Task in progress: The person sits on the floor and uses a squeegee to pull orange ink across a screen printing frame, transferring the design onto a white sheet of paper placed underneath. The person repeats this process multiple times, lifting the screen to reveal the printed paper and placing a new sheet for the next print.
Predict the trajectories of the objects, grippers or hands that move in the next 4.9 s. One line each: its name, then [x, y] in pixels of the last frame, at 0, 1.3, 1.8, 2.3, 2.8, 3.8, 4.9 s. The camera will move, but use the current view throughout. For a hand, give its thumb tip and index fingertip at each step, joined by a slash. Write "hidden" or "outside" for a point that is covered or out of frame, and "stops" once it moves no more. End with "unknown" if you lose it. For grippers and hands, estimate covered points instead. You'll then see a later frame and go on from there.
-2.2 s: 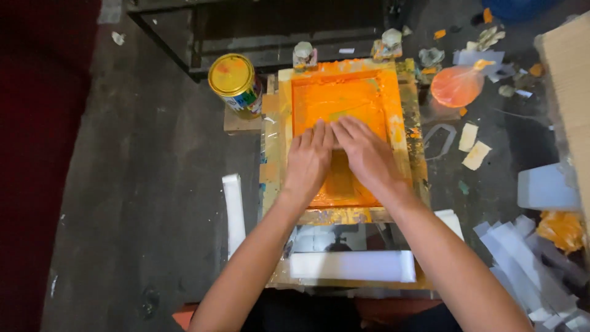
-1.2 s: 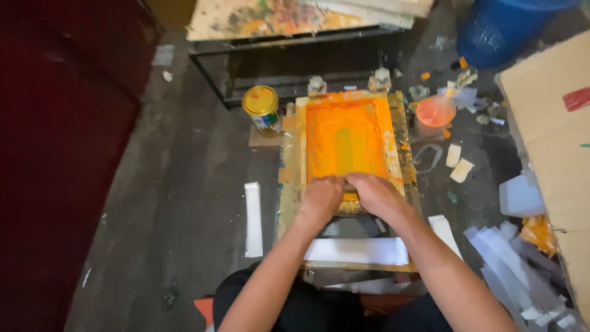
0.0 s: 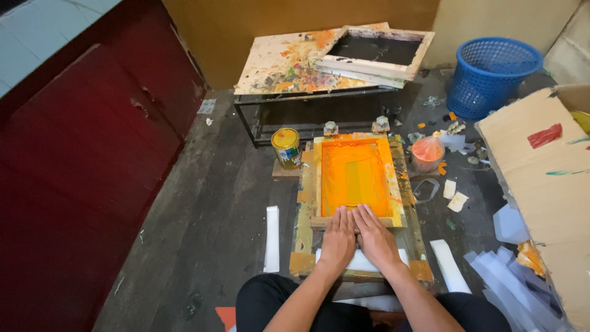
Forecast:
small wooden squeegee: [351, 219] [349, 166] [349, 174] [352, 208] [354, 218] [354, 219] [347, 173]
left hand: [352, 233]/[350, 213] [342, 166]/[345, 157] [341, 176]/[344, 170] [339, 211]/[343, 210] [343, 225]/[346, 218] [351, 232]/[350, 213] [340, 170]/[343, 168]
right hand: [361, 235]/[354, 212] [357, 167]/[348, 158] [356, 173]/[349, 168] [364, 212]/[353, 204] [367, 227]/[354, 213] [361, 234]/[354, 213] [359, 178]/[347, 169]

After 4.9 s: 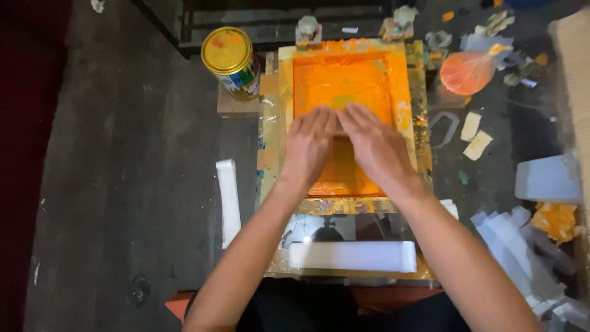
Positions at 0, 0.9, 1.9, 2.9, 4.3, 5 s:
small wooden squeegee: [338, 128] [340, 178] [346, 218] [342, 202] [342, 158] [348, 209]
left hand: [327, 124]/[332, 118] [321, 175]/[328, 176] [340, 239]/[338, 208] [335, 209]/[337, 192] [321, 161]/[330, 159] [330, 206]/[334, 202]
right hand: [359, 137]/[340, 120] [355, 183]/[340, 168] [361, 246]/[348, 214] [360, 212]/[344, 190] [373, 168]/[341, 154] [372, 220]/[349, 202]

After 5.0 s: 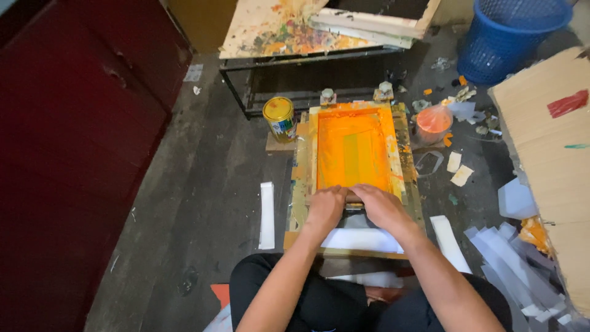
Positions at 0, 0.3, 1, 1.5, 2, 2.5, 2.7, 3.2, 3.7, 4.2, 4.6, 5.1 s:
small wooden squeegee: [352, 196] [350, 200] [350, 198] [354, 177] [345, 138] [347, 162] [350, 180] [351, 198] [349, 201] [349, 198] [348, 197] [344, 157]
left hand: [340, 196]/[342, 194] [342, 214]/[346, 193] [342, 214]/[345, 194] [345, 178]/[350, 168] [336, 139]/[341, 129] [338, 165]/[341, 162] [341, 193]/[343, 180] [340, 207]/[343, 196] [349, 225]/[346, 192] [348, 222]/[346, 191] [344, 207]/[346, 189] [338, 158]/[342, 147]
right hand: [368, 201]/[352, 190] [363, 214]/[351, 196] [363, 212]/[351, 192] [361, 179]/[352, 168] [354, 138]/[346, 130] [359, 160]/[345, 154] [360, 177]/[348, 168] [366, 205]/[351, 191] [364, 214]/[350, 191] [363, 215]/[350, 190] [363, 207]/[349, 189] [358, 161]/[344, 146]

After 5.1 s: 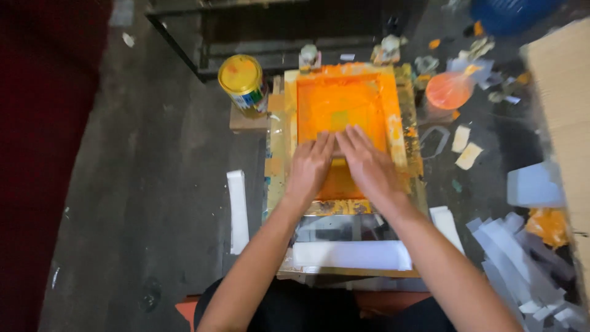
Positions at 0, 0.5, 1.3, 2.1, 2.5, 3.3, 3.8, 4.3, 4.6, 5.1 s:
small wooden squeegee: [336, 149] [336, 123] [345, 200] [346, 213] [347, 211] [344, 184] [341, 118] [344, 162] [348, 196] [347, 213]
left hand: [328, 149]/[333, 136] [325, 124]/[332, 113] [334, 204]/[335, 203] [350, 233]/[342, 206] [344, 230]/[341, 203] [339, 191]/[336, 189] [332, 116]/[334, 111] [332, 166]/[336, 165] [335, 196]/[338, 197] [346, 241]/[342, 208]
right hand: [356, 157]/[337, 135] [351, 130]/[338, 112] [360, 203]/[345, 194] [364, 235]/[350, 206] [368, 236]/[350, 209] [357, 189]/[347, 184] [356, 129]/[340, 111] [363, 166]/[344, 160] [367, 201]/[349, 196] [365, 235]/[350, 207]

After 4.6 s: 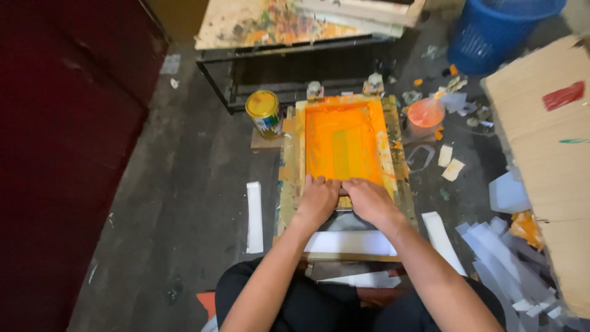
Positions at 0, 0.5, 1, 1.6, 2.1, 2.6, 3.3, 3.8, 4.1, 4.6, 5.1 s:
small wooden squeegee: [342, 190] [341, 202] [341, 203] [340, 200] [338, 151] [336, 140] [341, 194] [340, 201] stops
left hand: [332, 191]/[334, 192] [340, 225]/[337, 198] [341, 227]/[336, 197] [337, 207]/[337, 194] [331, 154]/[333, 147] [326, 141]/[332, 136] [327, 196]/[332, 198] [339, 217]/[338, 195] [340, 219]/[338, 196] [339, 219]/[337, 195] [337, 215]/[338, 192]
right hand: [357, 193]/[343, 191] [355, 220]/[343, 197] [353, 221]/[342, 197] [356, 208]/[341, 192] [347, 151]/[338, 142] [346, 143]/[339, 135] [356, 198]/[345, 194] [354, 219]/[343, 197] [355, 219]/[343, 199] [354, 218]/[343, 199] [352, 209]/[343, 193]

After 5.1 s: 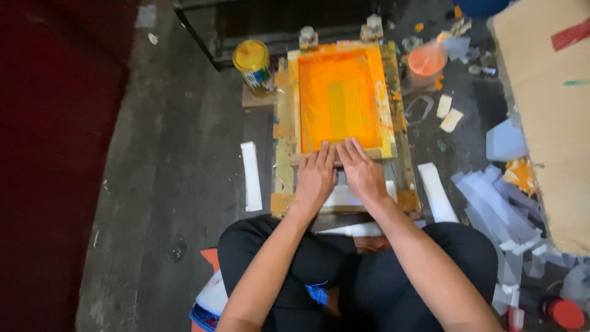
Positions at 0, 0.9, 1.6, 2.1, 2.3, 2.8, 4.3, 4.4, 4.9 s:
small wooden squeegee: [336, 156] [332, 94] [337, 144] [339, 156] [338, 157] [338, 157] [331, 87] [331, 88] [336, 124]
left hand: [333, 170]/[333, 147] [321, 99]/[328, 83] [331, 149]/[328, 148] [334, 174]/[335, 151] [335, 175]/[333, 153] [333, 175]/[333, 153] [322, 93]/[328, 79] [322, 93]/[328, 81] [327, 130]/[335, 124]
right hand: [349, 163]/[339, 148] [347, 96]/[335, 82] [350, 151]/[342, 147] [352, 169]/[343, 153] [353, 172]/[342, 155] [351, 174]/[343, 155] [351, 93]/[334, 75] [349, 93]/[333, 76] [360, 131]/[339, 124]

